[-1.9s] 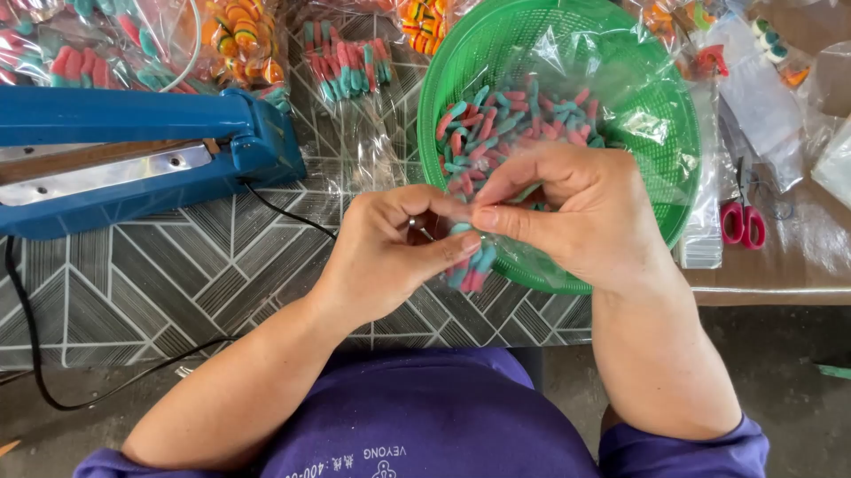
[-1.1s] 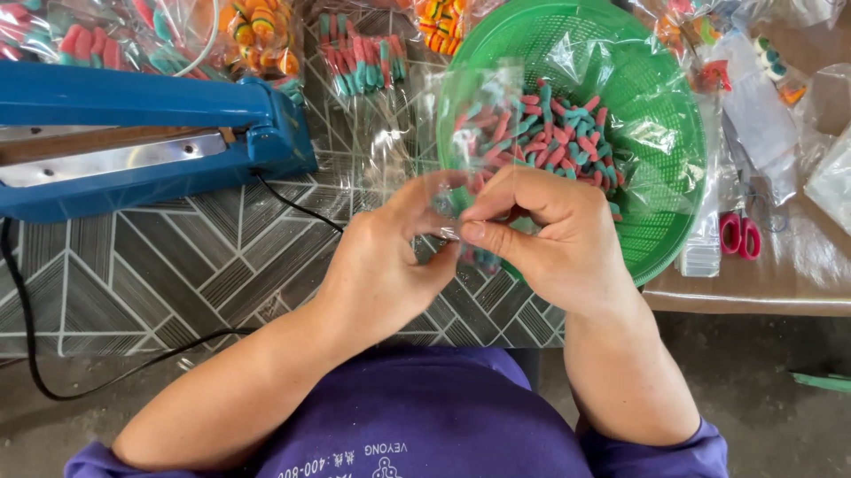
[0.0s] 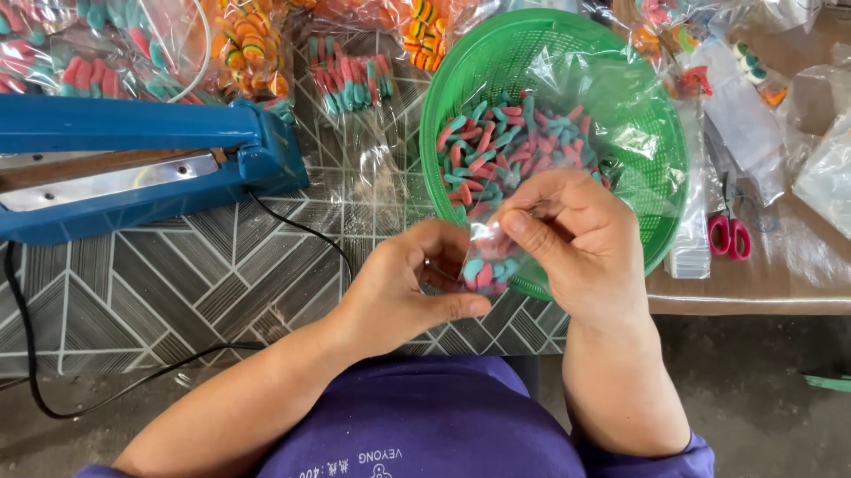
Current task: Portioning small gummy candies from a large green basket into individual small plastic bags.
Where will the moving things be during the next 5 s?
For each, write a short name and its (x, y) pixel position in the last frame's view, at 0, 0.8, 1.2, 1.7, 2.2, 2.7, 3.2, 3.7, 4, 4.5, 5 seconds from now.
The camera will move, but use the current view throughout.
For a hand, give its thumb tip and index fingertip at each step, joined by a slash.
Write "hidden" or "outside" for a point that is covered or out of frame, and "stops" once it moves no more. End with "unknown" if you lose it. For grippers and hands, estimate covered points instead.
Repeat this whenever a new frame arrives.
small clear bag of pink and blue gummies: (488, 268) (470, 275) (434, 320) (328, 40) (317, 37) stops
small clear plastic bag: hidden hidden hidden hidden hidden (700, 213) (750, 177) (449, 233) (476, 318) (493, 316) (449, 258)
left hand: (487, 308)/(474, 257) (470, 289)/(444, 290) (435, 290)/(454, 292) (329, 35)/(345, 20) (404, 215)/(400, 161) (439, 245)/(451, 216) (432, 254)/(451, 241) (463, 245)/(482, 239) (476, 324)/(494, 320) (491, 298)/(500, 302) (445, 243)/(456, 231)
right hand: (507, 220)/(512, 206) (501, 232)/(504, 219) (456, 277)/(463, 276) (796, 242)/(785, 226) (679, 239)/(675, 231) (724, 200)/(720, 192) (772, 181)/(763, 170) (461, 375)/(460, 340) (513, 299)/(509, 294) (569, 282)/(555, 268) (580, 174)/(577, 178)

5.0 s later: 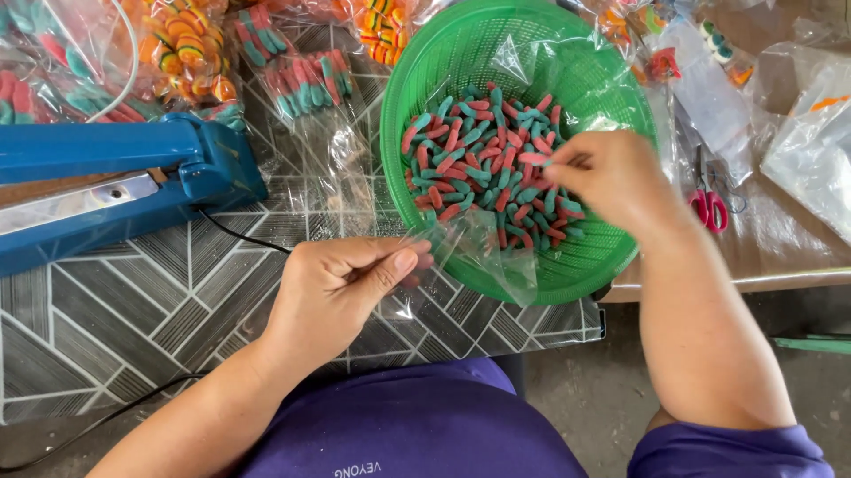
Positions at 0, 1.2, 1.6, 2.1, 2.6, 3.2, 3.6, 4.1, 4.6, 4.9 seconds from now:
bunch of pink and blue gummy worms: (536, 159) (550, 167) (529, 170) (524, 179) (545, 179) (526, 173) (526, 169) (527, 162) (531, 153) (538, 158)
left hand: (410, 261)/(423, 246) (419, 273)/(432, 261) (417, 272)/(430, 255) (417, 277)/(430, 263) (418, 282)/(431, 265) (416, 278)/(429, 266) (420, 282)/(434, 266) (402, 276)/(419, 261) stops
right hand: (549, 174)/(547, 176) (549, 184)/(546, 153) (517, 183)/(523, 173) (544, 200)/(513, 180) (553, 185)/(547, 165) (546, 197)/(534, 195) (542, 207)/(496, 178) (526, 157)/(520, 150) (538, 147)/(525, 137) (543, 141)/(536, 141)

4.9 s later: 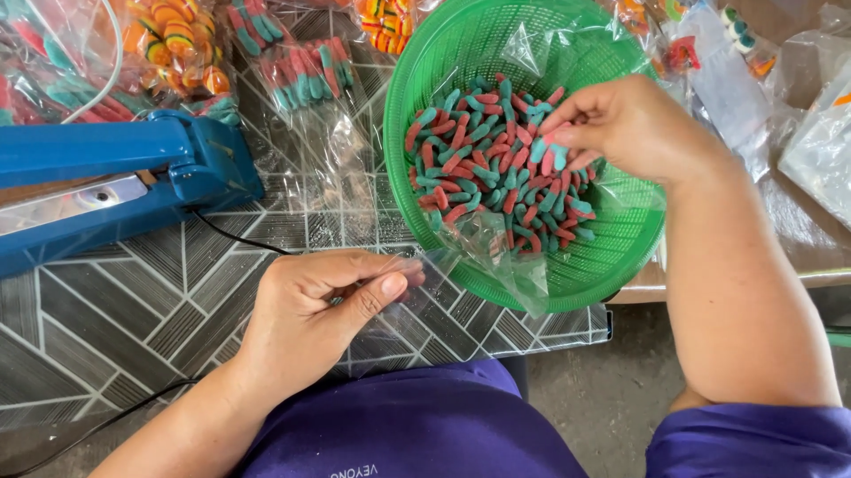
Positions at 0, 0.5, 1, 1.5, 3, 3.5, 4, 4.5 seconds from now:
small clear plastic bag: (414, 281) (418, 283) (421, 280) (433, 282) (437, 282) (436, 282) (432, 280) (443, 297)
bunch of pink and blue gummy worms: (548, 154) (568, 198) (567, 203) (571, 195) (563, 197) (573, 208) (560, 199) (578, 217)
left hand: (402, 284)/(416, 270) (405, 289)/(420, 271) (409, 283)/(424, 269) (434, 266)/(448, 261) (440, 267)/(457, 261) (436, 269)/(451, 268) (433, 259)/(448, 254) (451, 266)/(466, 272)
right hand: (553, 136)/(545, 135) (565, 187)/(573, 191) (561, 191)/(566, 188) (580, 189)/(573, 177) (551, 193)/(558, 180) (567, 207)/(561, 184) (553, 203)/(555, 195) (607, 213)/(603, 172)

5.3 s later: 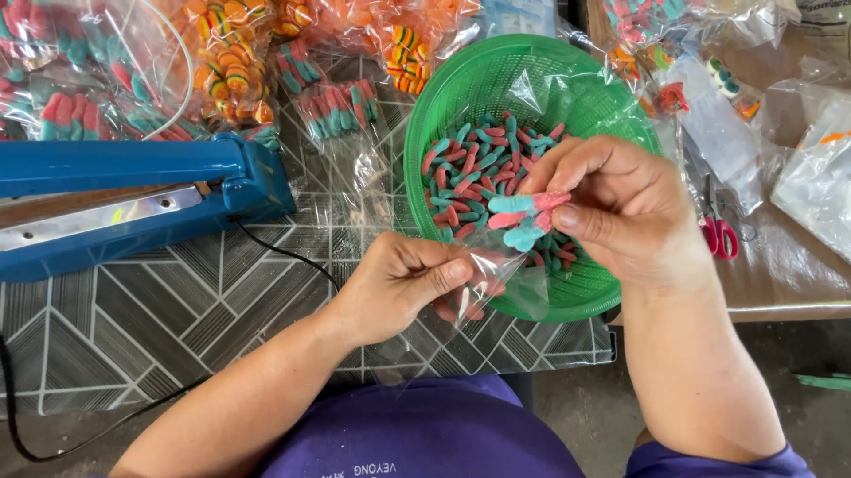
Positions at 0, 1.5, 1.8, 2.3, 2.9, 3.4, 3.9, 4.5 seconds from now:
small clear plastic bag: (460, 289) (469, 285) (471, 285) (468, 279) (467, 280) (471, 281) (471, 275) (470, 282)
bunch of pink and blue gummy worms: (527, 218) (526, 252) (525, 249) (516, 250) (525, 266) (524, 255) (517, 253) (524, 264)
left hand: (469, 269)/(496, 284) (475, 268)/(494, 250) (475, 272)/(496, 269) (467, 263)/(492, 239) (468, 267)/(490, 251) (476, 278)/(488, 255) (476, 273)/(473, 278) (470, 271)/(485, 269)
right hand: (556, 215)/(557, 192) (558, 268)/(539, 228) (545, 253)/(533, 223) (539, 250)/(519, 227) (547, 262)/(534, 251) (542, 261)/(520, 232) (530, 269)/(527, 241) (538, 268)/(531, 248)

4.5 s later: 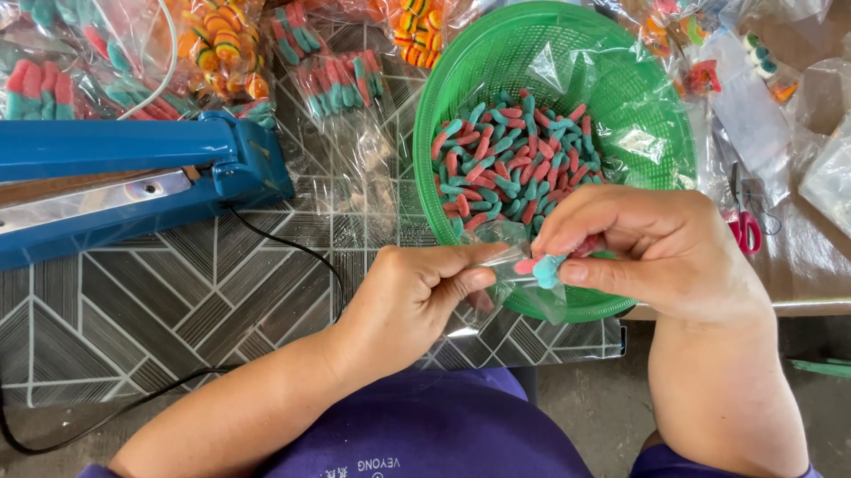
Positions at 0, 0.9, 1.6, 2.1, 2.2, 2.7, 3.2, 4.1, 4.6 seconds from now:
small clear plastic bag: (484, 284) (489, 279) (489, 276) (486, 274) (488, 275) (497, 272) (489, 268) (479, 267) (478, 259)
bunch of pink and blue gummy worms: (545, 268) (531, 241) (531, 227) (546, 251) (541, 250) (529, 257) (507, 255) (491, 253) (484, 244)
left hand: (485, 273)/(500, 270) (494, 288)/(504, 242) (487, 277)/(500, 239) (479, 271)/(491, 233) (483, 276)/(494, 237) (503, 294)/(509, 244) (497, 280)/(499, 250) (495, 276)/(500, 231) (490, 257)/(471, 209)
right hand: (560, 273)/(554, 252) (540, 249)/(551, 227) (541, 242)/(562, 221) (565, 259)/(571, 236) (563, 252)/(561, 233) (548, 258)/(546, 239) (529, 244)/(515, 231) (533, 238)/(525, 224) (522, 240)/(509, 235)

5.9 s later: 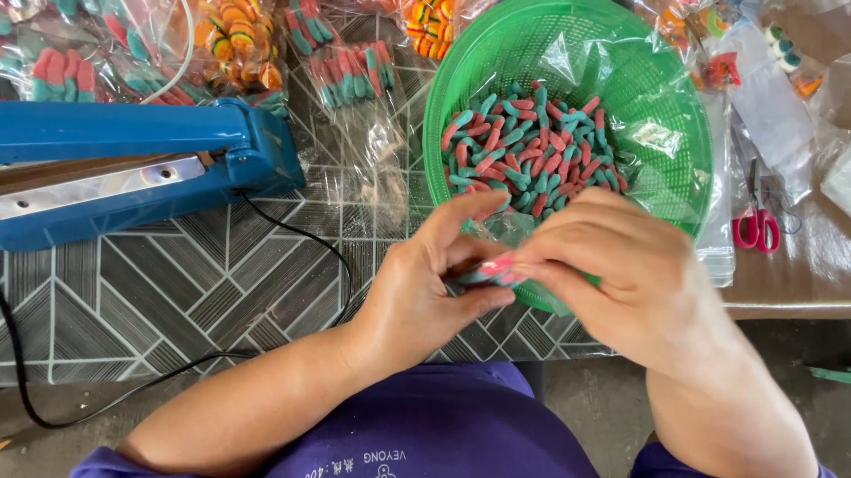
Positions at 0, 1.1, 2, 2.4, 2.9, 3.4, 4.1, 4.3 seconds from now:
small clear plastic bag: (487, 275) (460, 283) (501, 248) (470, 246) (446, 240) (455, 264) (437, 255) (435, 249)
bunch of pink and blue gummy worms: (489, 272) (462, 281) (463, 266) (431, 277) (442, 290) (452, 303) (451, 291) hidden
left hand: (513, 300)/(501, 199) (486, 316)/(485, 283) (463, 287)/(471, 264) (457, 304)/(457, 259) (446, 297)/(469, 279) (453, 285)/(467, 277) (475, 295)/(461, 297) (454, 287)/(490, 286)
right hand: (515, 265)/(519, 267) (482, 271)/(482, 268) (571, 281)/(564, 298) (592, 296)/(588, 309) (583, 162)/(580, 167) (596, 130)/(597, 124) (623, 133)/(634, 116) (637, 121)/(651, 98)

